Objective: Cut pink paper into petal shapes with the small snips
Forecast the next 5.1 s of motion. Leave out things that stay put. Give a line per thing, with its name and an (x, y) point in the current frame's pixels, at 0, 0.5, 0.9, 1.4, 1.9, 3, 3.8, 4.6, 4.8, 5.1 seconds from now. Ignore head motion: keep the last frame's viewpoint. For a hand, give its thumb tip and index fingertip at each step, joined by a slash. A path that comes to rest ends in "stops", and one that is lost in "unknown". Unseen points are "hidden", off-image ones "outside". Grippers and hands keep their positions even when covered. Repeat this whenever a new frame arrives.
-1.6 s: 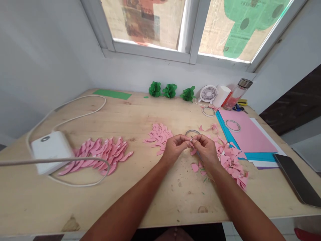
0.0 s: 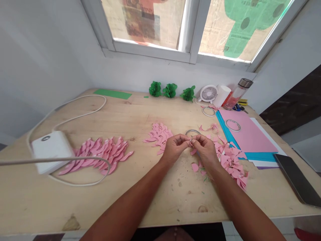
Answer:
small pink paper piece: (191, 142) (191, 141) (191, 141) (191, 141) (191, 141) (191, 141) (191, 141) (197, 138) (199, 136) (200, 136)
left hand: (192, 143)/(191, 143) (192, 143)/(190, 143) (192, 143)/(190, 144) (192, 143)/(190, 144) (192, 143)/(190, 144) (192, 143)/(190, 143) (192, 143)/(191, 145) (189, 140)/(189, 140) (188, 144)/(190, 141) (187, 147)/(191, 143)
right hand: (191, 140)/(191, 142) (192, 140)/(192, 142) (192, 140)/(192, 142) (191, 141)/(192, 143) (191, 141)/(192, 143) (192, 142)/(192, 143) (191, 142)/(192, 143) (197, 137)/(198, 139) (200, 135)/(201, 136) (199, 135)/(200, 137)

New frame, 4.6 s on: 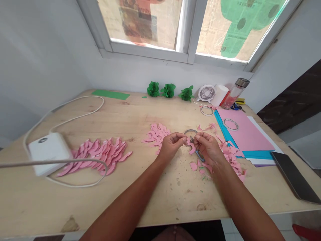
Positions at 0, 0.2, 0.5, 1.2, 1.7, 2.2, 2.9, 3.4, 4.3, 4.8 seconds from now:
curved pink paper petal: (193, 149) (193, 149) (193, 149) (193, 145) (188, 141) (185, 138) (183, 139) (186, 145) (184, 146) (181, 151)
left hand: (187, 139)/(188, 139) (186, 143)/(188, 141) (185, 146)/(189, 143) (185, 144)/(188, 142) (184, 140)/(185, 138) (186, 138)/(187, 140) (186, 138)/(186, 143) (188, 142)/(186, 147) (187, 144)/(186, 146) (188, 145)/(186, 148)
right hand: (195, 137)/(196, 138) (198, 134)/(199, 136) (197, 135)/(198, 136) (194, 137)/(195, 138) (188, 140)/(189, 142) (188, 142)/(188, 143) (185, 145)/(185, 146) (189, 142)/(189, 142) (191, 141)/(191, 141) (190, 143)/(188, 144)

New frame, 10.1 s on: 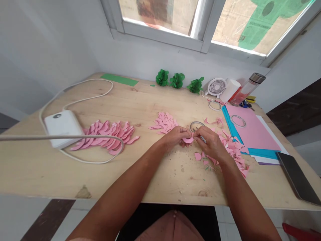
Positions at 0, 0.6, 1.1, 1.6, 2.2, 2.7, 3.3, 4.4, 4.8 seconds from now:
curved pink paper petal: (189, 141) (189, 140) (190, 138) (195, 123) (193, 127) stops
left hand: (193, 137)/(191, 140) (193, 137)/(192, 140) (193, 137)/(192, 137) (190, 131)/(193, 126) (196, 134)/(196, 134) (194, 134)/(194, 136) stops
right hand: (195, 138)/(194, 140) (196, 138)/(195, 139) (197, 136)/(196, 137) (197, 131)/(199, 133) stops

